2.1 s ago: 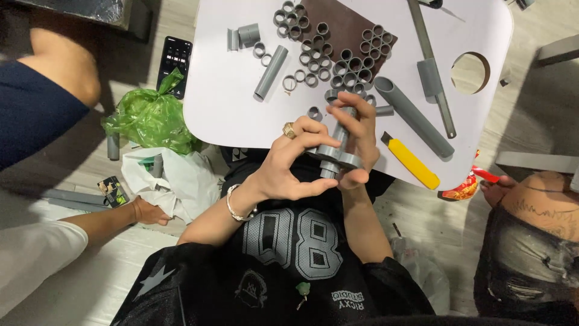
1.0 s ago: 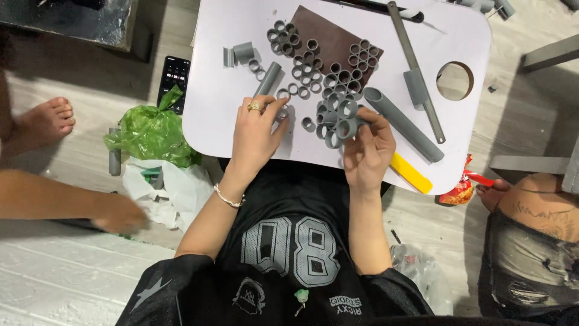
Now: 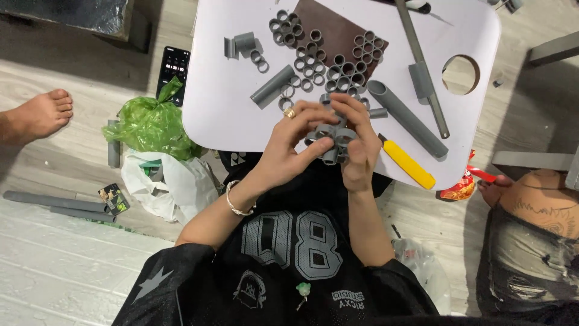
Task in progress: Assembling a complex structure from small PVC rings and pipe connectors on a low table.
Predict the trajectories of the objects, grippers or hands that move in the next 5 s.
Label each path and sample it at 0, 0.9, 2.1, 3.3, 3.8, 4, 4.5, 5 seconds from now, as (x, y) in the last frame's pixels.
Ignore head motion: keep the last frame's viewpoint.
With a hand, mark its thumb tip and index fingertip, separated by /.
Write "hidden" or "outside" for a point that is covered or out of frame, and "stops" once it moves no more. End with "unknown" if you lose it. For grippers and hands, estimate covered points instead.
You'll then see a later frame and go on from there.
flower-shaped cluster of gray PVC rings: (331, 143) (325, 138) (318, 127) (309, 145) (308, 144) (309, 142) (309, 141) (312, 133)
gray PVC pipe: (338, 118) (326, 115) (324, 101) (305, 120) (308, 124) (308, 123) (312, 120) (316, 116)
short gray PVC connector sleeve: (329, 158) (329, 157) (323, 147) (309, 154) hidden hidden hidden hidden
left hand: (332, 139)/(337, 117) (340, 140)/(329, 93) (339, 133)/(340, 113) (319, 165)/(315, 136) (312, 151)/(313, 140) (313, 152)/(314, 140) (314, 147)/(315, 135) (315, 153)/(306, 123)
right hand: (355, 141)/(334, 103) (354, 138)/(332, 86) (340, 104)/(325, 79) (306, 159)/(313, 147) (306, 154)/(317, 161) (305, 153)/(318, 159) (307, 152)/(318, 154) (325, 144)/(319, 149)

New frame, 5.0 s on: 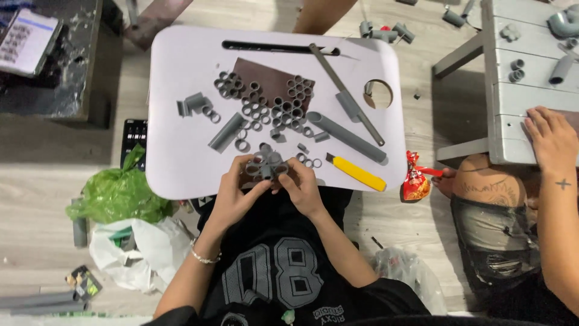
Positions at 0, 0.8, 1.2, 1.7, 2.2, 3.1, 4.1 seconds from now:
flower-shaped cluster of gray PVC rings: (266, 167) (267, 171) (267, 172) (260, 166) (249, 163) (267, 176) (265, 168)
gray PVC pipe: (266, 152) (266, 152) (268, 153) (264, 148) (255, 144) (270, 161) (269, 154)
left hand: (272, 181)/(260, 160) (271, 190)/(265, 165) (272, 191)/(266, 163) (260, 183)/(253, 158) (254, 182)/(250, 155) (268, 192)/(268, 167) (267, 186)/(265, 163)
right hand: (278, 173)/(277, 179) (257, 177)/(255, 159) (260, 177)/(256, 157) (269, 185)/(267, 141) outside outside (442, 3)/outside

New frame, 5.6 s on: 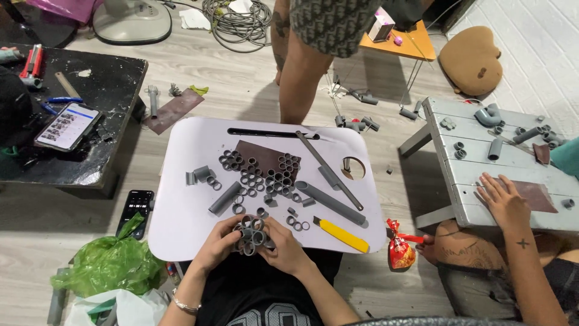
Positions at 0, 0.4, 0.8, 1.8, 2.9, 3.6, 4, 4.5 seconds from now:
flower-shaped cluster of gray PVC rings: (252, 235) (251, 235) (253, 237) (262, 252) (260, 251) (261, 224) (267, 226) (267, 230)
left hand: (240, 234)/(254, 220) (243, 235)/(256, 219) (244, 235)/(257, 223) (259, 256)/(271, 251) (251, 239)/(269, 251) (262, 219)/(263, 232) (262, 230)/(268, 215) (259, 239)/(260, 229)
right hand: (257, 249)/(255, 231) (258, 247)/(250, 226) (259, 250)/(252, 233) (259, 246)/(270, 249) (255, 242)/(265, 252) (287, 218)/(282, 205) (277, 235)/(279, 220) (276, 238)/(275, 227)

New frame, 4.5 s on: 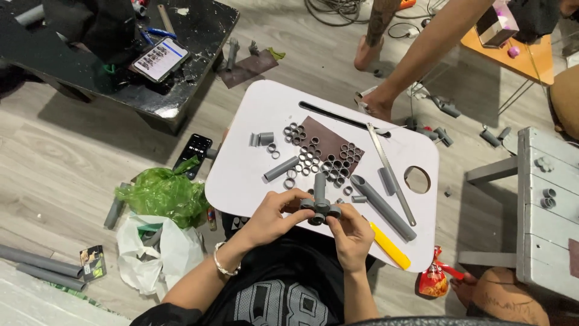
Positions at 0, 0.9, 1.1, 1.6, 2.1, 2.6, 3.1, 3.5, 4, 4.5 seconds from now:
flower-shaped cluster of gray PVC rings: (320, 209) (304, 205) (305, 206) (300, 207) (297, 203) (312, 195) (325, 198) (328, 205) (326, 203) (320, 205)
short gray PVC connector sleeve: (318, 218) hidden hidden hidden hidden hidden (323, 210) (326, 219) (325, 212) (320, 206)
left hand: (312, 216)/(315, 207) (298, 198)/(303, 203) (299, 200)/(305, 203) (301, 197)/(300, 204) (294, 196)/(299, 201) (309, 192)/(310, 186) (316, 210)/(319, 195) (317, 213)/(323, 199) (316, 207)/(321, 197) (313, 198)/(317, 198)
right hand: (326, 220)/(329, 209) (313, 201)/(307, 197) (313, 203)/(307, 197) outside outside (383, 185)/(378, 168) (330, 209)/(332, 194) (336, 214)/(338, 204) (333, 211)/(335, 201) (329, 204)/(325, 199)

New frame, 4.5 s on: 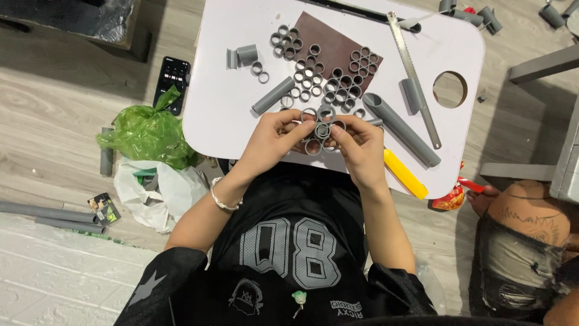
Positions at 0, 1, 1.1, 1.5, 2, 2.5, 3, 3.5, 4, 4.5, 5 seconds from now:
flower-shaped cluster of gray PVC rings: (321, 130) (317, 143) (314, 145) (310, 128) (303, 118) (310, 118) (314, 125) (313, 126) (314, 123) (309, 121) (309, 121)
gray PVC pipe: hidden hidden hidden (330, 136) (331, 125) (349, 122) (358, 126) (335, 135) (340, 139) (343, 149) (345, 160)
short gray PVC connector sleeve: (322, 131) (312, 149) (307, 147) (300, 136) (293, 125) (286, 114) (294, 125) (303, 124) (311, 123) (320, 130) (329, 145)
left hand: (311, 124)/(317, 122) (307, 148)/(315, 134) (302, 139)/(321, 127) (309, 120)/(304, 117) (293, 93)/(278, 128) (297, 112)/(293, 107) (294, 132)/(299, 117) (309, 131)/(313, 121) (312, 131)/(311, 111) (315, 135)/(319, 124) (320, 147)/(325, 145)
right hand: (334, 128)/(329, 120) (343, 139)/(320, 119) (331, 149)/(321, 137) (326, 135)/(320, 124) (326, 131)/(324, 118) (346, 122)/(350, 113) (360, 128)/(368, 120) (321, 140)/(327, 128) (335, 136)/(344, 126) (341, 149)/(338, 137) (337, 161)/(342, 138)

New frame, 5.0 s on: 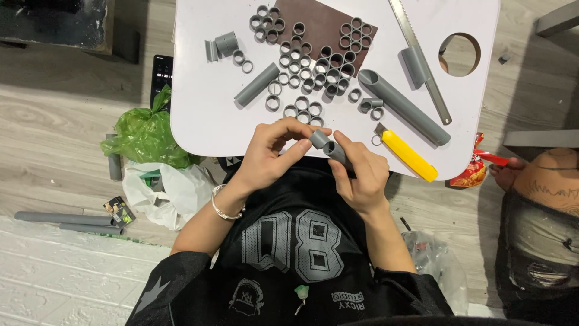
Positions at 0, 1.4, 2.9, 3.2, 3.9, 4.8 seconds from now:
gray PVC pipe: (339, 155) (334, 158) (323, 171) (319, 163) (325, 161) (318, 153)
short gray PVC connector sleeve: (319, 139) (318, 145) (309, 162) (309, 157) (308, 148) (298, 142)
left hand: (310, 143)/(316, 140) (321, 156)/(314, 150) (307, 176)/(304, 166) (309, 168)/(310, 157) (316, 161)/(311, 155) (309, 148)/(294, 150)
right hand: (331, 156)/(335, 131) (322, 157)/(320, 140) (313, 169)/(310, 147) (318, 165)/(313, 142) (313, 161)/(320, 135) (307, 155)/(314, 129)

